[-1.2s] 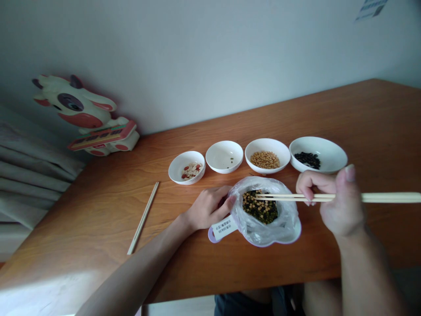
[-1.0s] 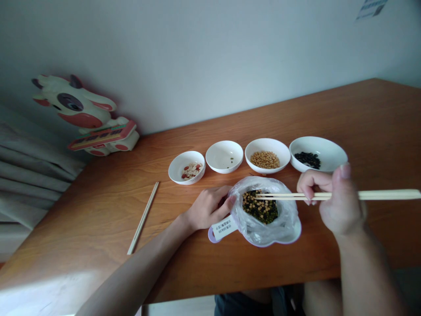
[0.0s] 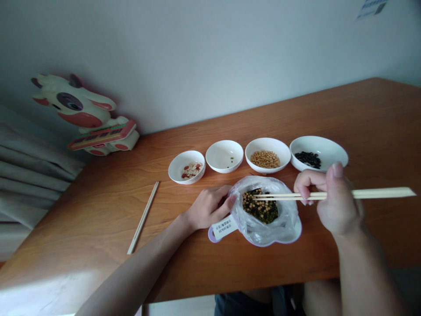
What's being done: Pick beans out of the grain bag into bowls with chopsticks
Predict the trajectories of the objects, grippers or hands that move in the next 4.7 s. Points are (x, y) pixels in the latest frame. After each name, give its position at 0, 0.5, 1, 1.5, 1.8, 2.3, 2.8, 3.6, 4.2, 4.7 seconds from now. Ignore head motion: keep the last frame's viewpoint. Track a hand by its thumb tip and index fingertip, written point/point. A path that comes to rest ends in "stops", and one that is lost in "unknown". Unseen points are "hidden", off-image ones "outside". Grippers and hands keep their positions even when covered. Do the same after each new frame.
pair of light wooden chopsticks: (322, 196) (322, 196) (338, 195) (340, 179) (343, 179) (332, 193) (322, 195) (339, 193) (343, 182) (343, 180)
right hand: (340, 166)/(307, 203) (344, 166)/(307, 203) (384, 160)/(325, 201) outside/(354, 184) outside/(349, 181) (371, 159)/(315, 199) (346, 163)/(307, 201) (386, 156)/(327, 198) outside/(344, 181) outside/(338, 177)

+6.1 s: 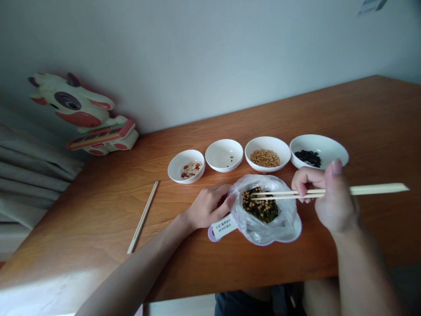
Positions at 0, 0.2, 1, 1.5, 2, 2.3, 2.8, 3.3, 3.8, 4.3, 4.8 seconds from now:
pair of light wooden chopsticks: (319, 193) (319, 192) (322, 193) (319, 192) (318, 193) (321, 193) (342, 190) (341, 173) (341, 170) (331, 191) (323, 193)
right hand: (338, 162)/(304, 199) (340, 162)/(304, 199) (347, 161)/(306, 200) (341, 161)/(305, 199) (344, 161)/(304, 199) (345, 162)/(306, 199) (401, 153)/(332, 193) outside/(360, 182) outside/(356, 176) (373, 156)/(315, 197) (347, 165)/(305, 198)

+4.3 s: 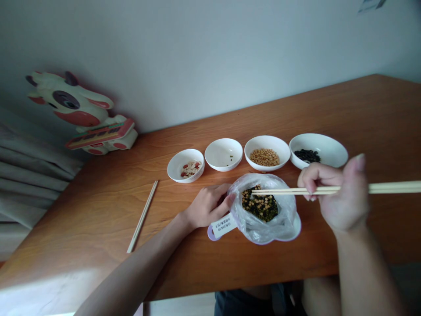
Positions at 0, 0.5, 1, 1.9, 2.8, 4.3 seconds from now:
pair of light wooden chopsticks: (331, 190) (323, 191) (320, 192) (318, 193) (329, 193) (353, 180)
right hand: (373, 155)/(315, 195) (347, 164)/(305, 197) (341, 164)/(303, 197) (335, 165)/(303, 198) (359, 162)/(312, 199) outside/(381, 189)

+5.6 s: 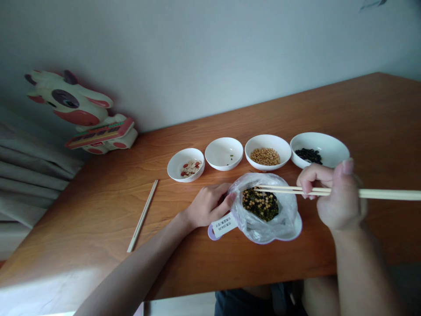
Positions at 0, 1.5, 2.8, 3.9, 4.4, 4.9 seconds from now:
pair of light wooden chopsticks: (327, 191) (351, 188) (309, 193) (315, 191) (314, 192) (342, 189)
right hand: (353, 162)/(308, 198) (420, 151)/(346, 193) (318, 165)/(295, 199) (335, 163)/(299, 196) (332, 163)/(298, 198) (413, 151)/(333, 190)

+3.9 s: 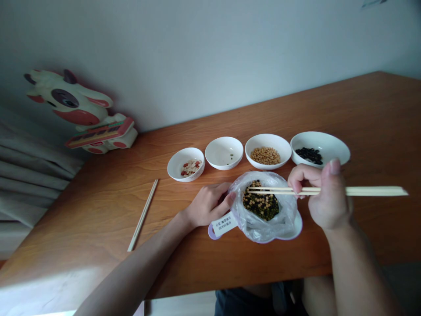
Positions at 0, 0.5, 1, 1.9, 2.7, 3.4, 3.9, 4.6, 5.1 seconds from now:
pair of light wooden chopsticks: (314, 190) (313, 191) (342, 188) (357, 185) (324, 189) (315, 188) (316, 193) (296, 196) (310, 198)
right hand: (335, 162)/(299, 196) (332, 162)/(298, 197) (412, 150)/(333, 189) outside/(347, 191) (370, 164)/(319, 195) (346, 163)/(305, 194) (341, 172)/(300, 197) (307, 169)/(288, 205) (322, 168)/(301, 206)

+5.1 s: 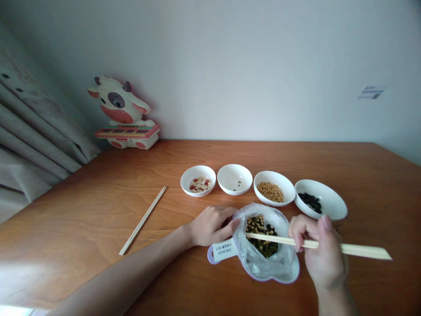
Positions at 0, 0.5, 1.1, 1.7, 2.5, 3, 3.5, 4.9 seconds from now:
pair of light wooden chopsticks: (310, 244) (308, 238) (317, 237) (314, 238) (313, 242) (315, 243) (313, 241) (340, 229)
right hand: (323, 218)/(301, 250) (324, 215)/(299, 242) (348, 220)/(304, 240) (339, 219)/(298, 241) (344, 224)/(303, 246) (352, 227)/(305, 246) (345, 226)/(302, 246) outside/(361, 246)

